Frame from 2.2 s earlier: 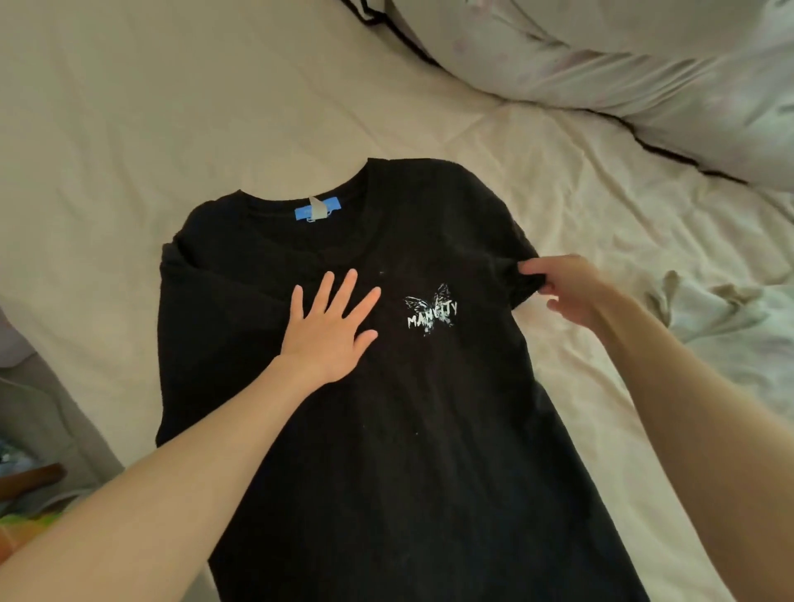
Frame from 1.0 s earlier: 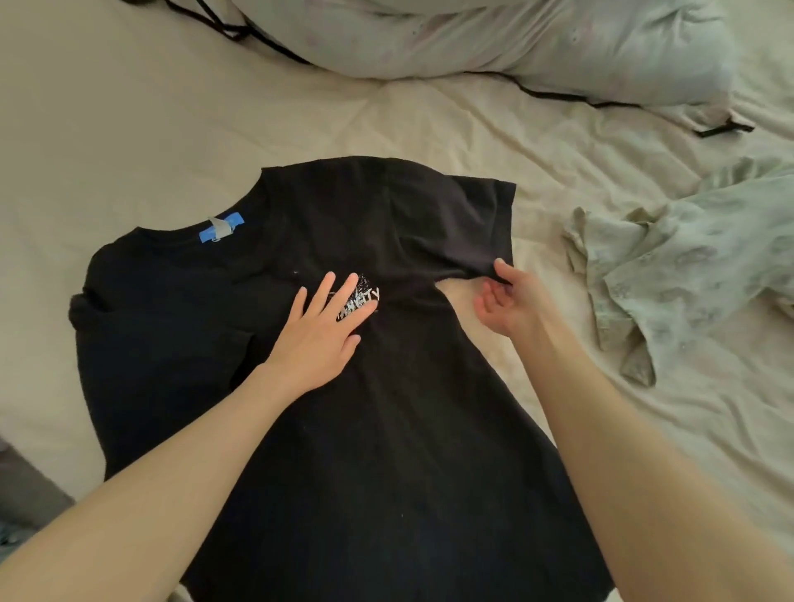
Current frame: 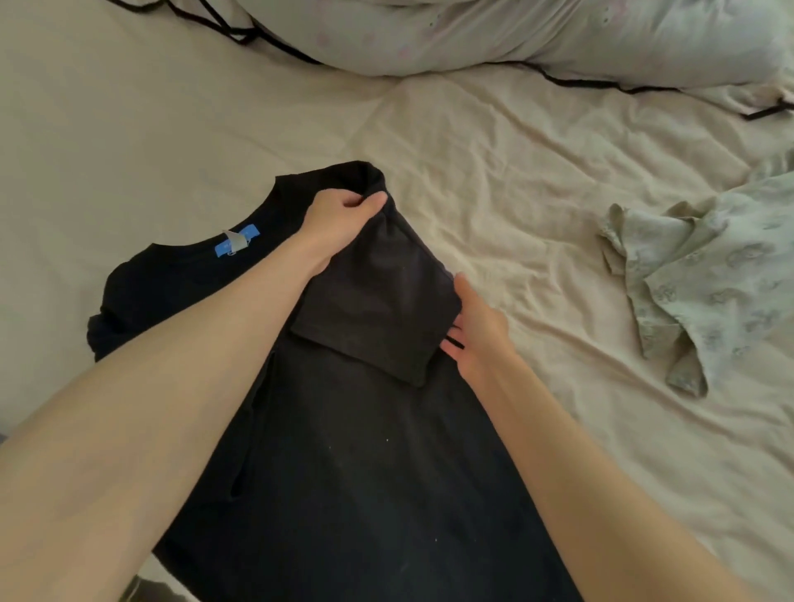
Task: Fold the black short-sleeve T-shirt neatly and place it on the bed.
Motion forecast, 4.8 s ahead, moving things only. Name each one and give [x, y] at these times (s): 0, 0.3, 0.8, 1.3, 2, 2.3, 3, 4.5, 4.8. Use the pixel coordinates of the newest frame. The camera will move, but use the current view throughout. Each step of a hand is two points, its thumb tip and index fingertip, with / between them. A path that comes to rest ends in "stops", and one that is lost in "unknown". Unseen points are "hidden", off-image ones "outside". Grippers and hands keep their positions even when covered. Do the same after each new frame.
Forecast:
black butterfly-print T-shirt: [341, 416] [340, 406] [347, 400] [345, 422] [305, 450] [299, 454] [338, 445] outside outside
left hand: [383, 190]/[383, 203] [369, 166]/[369, 163] [350, 252]/[331, 239] [172, 398]/[154, 362] [90, 310]/[108, 320] [73, 323]/[84, 332] outside outside outside
right hand: [449, 277]/[446, 296] [454, 276]/[449, 281] [424, 332]/[432, 336] [373, 402]/[385, 360] [173, 478]/[150, 422] [185, 478]/[170, 426] outside/[403, 541] outside [699, 471]/[669, 442]

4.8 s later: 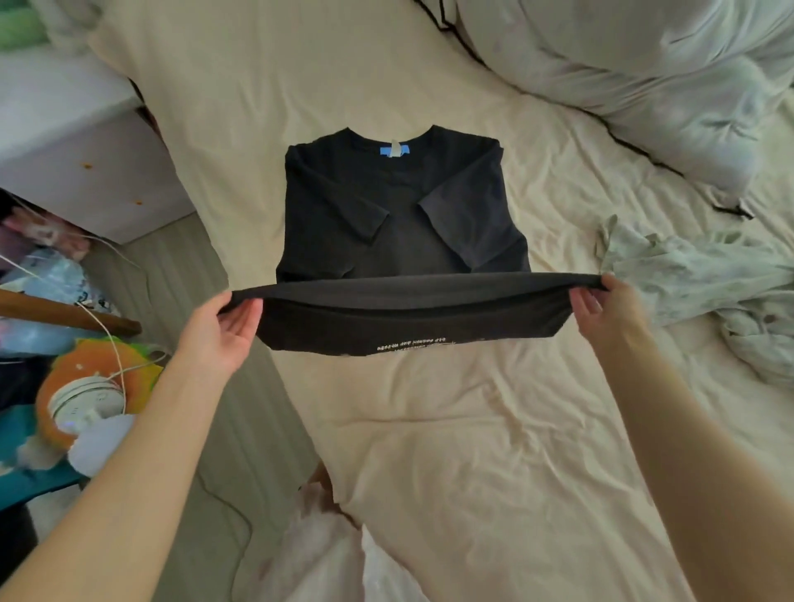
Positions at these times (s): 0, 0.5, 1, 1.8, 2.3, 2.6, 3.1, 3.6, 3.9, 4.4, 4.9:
black butterfly-print T-shirt: [403, 261] [387, 181] [390, 199] [400, 295] [406, 319] [405, 316] [397, 307] [403, 317] [410, 335] [475, 331] [485, 336]
left hand: [234, 291]/[239, 294] [246, 107]/[257, 110] [277, 269]/[266, 292] [261, 359]/[265, 363] [301, 324]/[303, 326] [351, 258]/[354, 250] [273, 304]/[258, 300] [282, 372]/[289, 376] [316, 338]/[311, 350] [435, 417]/[448, 380] [398, 431]/[437, 401]
right hand: [593, 277]/[585, 278] [546, 97]/[535, 97] [520, 254]/[515, 258] [548, 370]/[549, 375] [511, 352]/[510, 353] [453, 262]/[450, 277] [396, 307]/[398, 296] [390, 409]/[393, 377] [434, 383]/[425, 378] [524, 386]/[526, 389] [544, 404]/[547, 407]

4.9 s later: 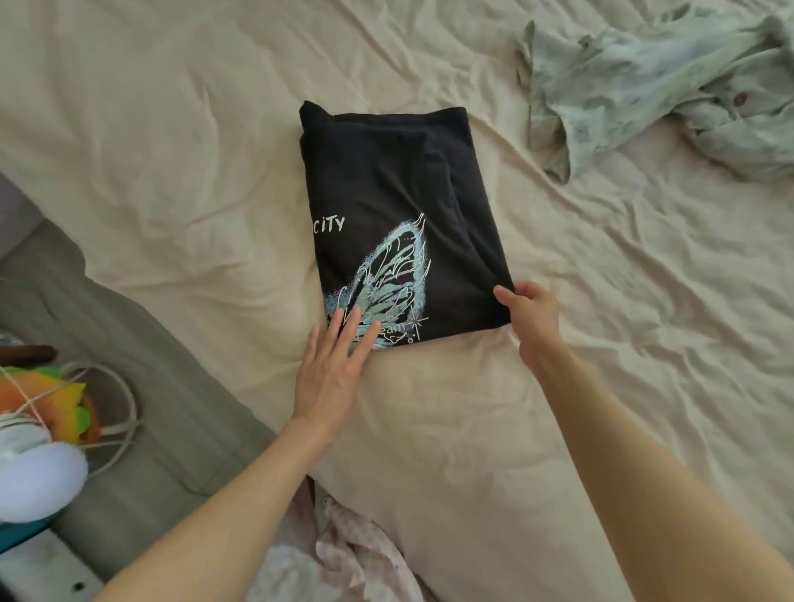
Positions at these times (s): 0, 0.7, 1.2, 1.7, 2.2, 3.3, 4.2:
black butterfly-print T-shirt: [403, 226] [406, 319] [406, 253] [398, 249] [400, 255] [402, 271] outside
left hand: [329, 372]/[367, 323] [275, 464]/[317, 419] [282, 217]/[288, 198] [375, 263]/[373, 222] [385, 260]/[380, 217] [309, 247]/[310, 239] outside
right hand: [497, 287]/[500, 289] [500, 399]/[517, 405] [523, 231]/[524, 242] [404, 256]/[412, 218] [417, 249]/[428, 217] [488, 255]/[485, 251] outside

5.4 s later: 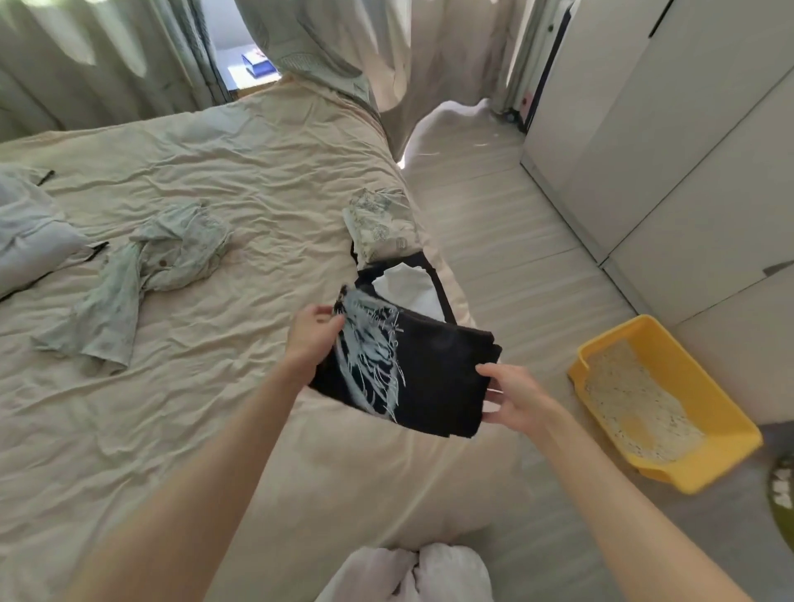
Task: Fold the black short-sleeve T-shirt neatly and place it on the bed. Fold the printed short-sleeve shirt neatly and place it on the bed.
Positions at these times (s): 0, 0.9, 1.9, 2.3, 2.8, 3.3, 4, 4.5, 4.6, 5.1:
black butterfly-print T-shirt: [407, 366] [425, 309] [422, 310] [422, 310] [422, 310] hidden hidden hidden hidden hidden
pale printed button-up shirt: [143, 267] [143, 267] [143, 267] [143, 267] [143, 267] [143, 267] [170, 278] [164, 280] [168, 280] [99, 388]
left hand: [345, 316]/[336, 311] [413, 292]/[412, 267] [384, 333]/[369, 302] [241, 468]/[210, 434] outside [101, 422]/[83, 393] [131, 414]/[119, 387] [118, 425]/[115, 401] [115, 431]/[114, 408] [5, 439]/outside
right hand: [475, 374]/[468, 367] [468, 338]/[478, 343] [413, 320]/[411, 286] [296, 403]/[290, 360] [108, 456]/[100, 414] [154, 332]/[152, 307] [176, 295]/[175, 294] [191, 287]/[193, 287] [190, 292]/[194, 293] [46, 407]/[41, 415]

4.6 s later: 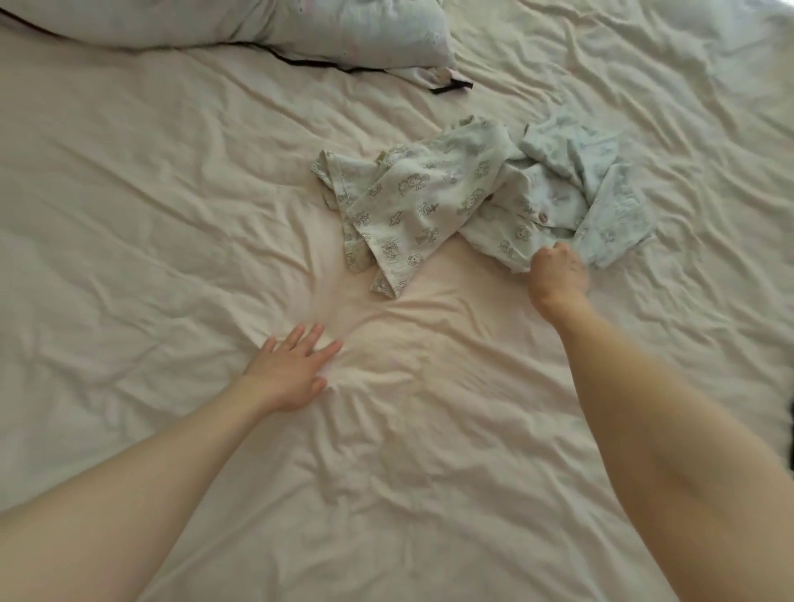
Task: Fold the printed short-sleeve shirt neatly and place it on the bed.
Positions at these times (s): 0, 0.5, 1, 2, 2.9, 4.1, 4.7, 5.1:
pale printed button-up shirt: [496, 196] [378, 354] hidden hidden hidden outside hidden hidden
left hand: [326, 375]/[338, 332] [258, 424]/[261, 334] unknown
right hand: [551, 267]/[543, 264] [345, 400]/[335, 421] unknown

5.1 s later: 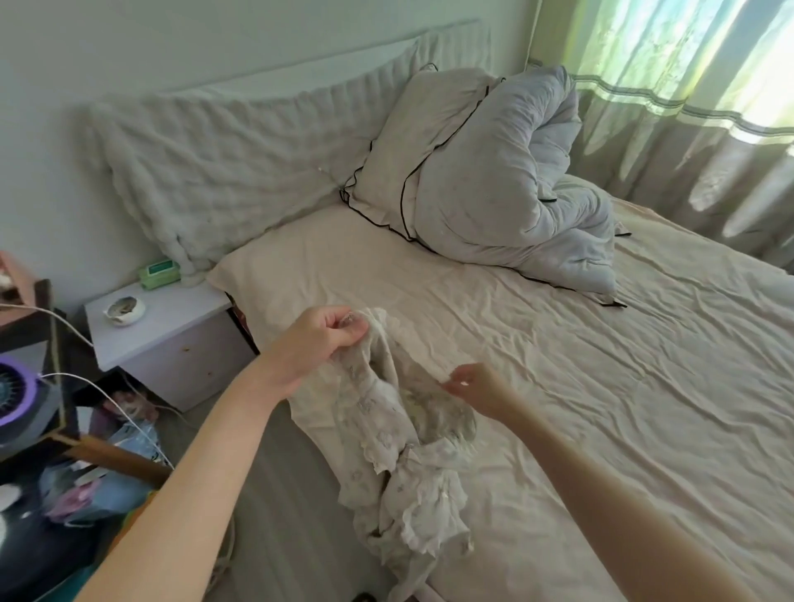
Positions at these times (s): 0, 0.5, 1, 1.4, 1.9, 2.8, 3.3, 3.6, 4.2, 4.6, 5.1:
pale printed button-up shirt: [403, 453] [376, 422] [391, 407] [385, 418] [386, 423] [392, 316] [402, 314] [416, 319] [431, 354] [389, 405] [344, 556]
left hand: [369, 322]/[369, 340] [306, 280]/[302, 295] [296, 311]/[301, 312] [297, 324]/[307, 332] [322, 339]/[316, 333] [335, 158]/[323, 153] [302, 105]/[297, 114] [333, 131]/[328, 151] [339, 187]/[323, 213] [282, 177]/[249, 207] [197, 240]/[213, 270]
right hand: [441, 384]/[446, 380] [462, 365]/[457, 370] [490, 284]/[472, 299] [481, 312]/[466, 330] [444, 358]/[436, 326] [488, 221]/[510, 225] [505, 123]/[516, 137] [516, 137]/[536, 151] [521, 211]/[522, 235] [515, 251]/[542, 267] [578, 315]/[509, 303]

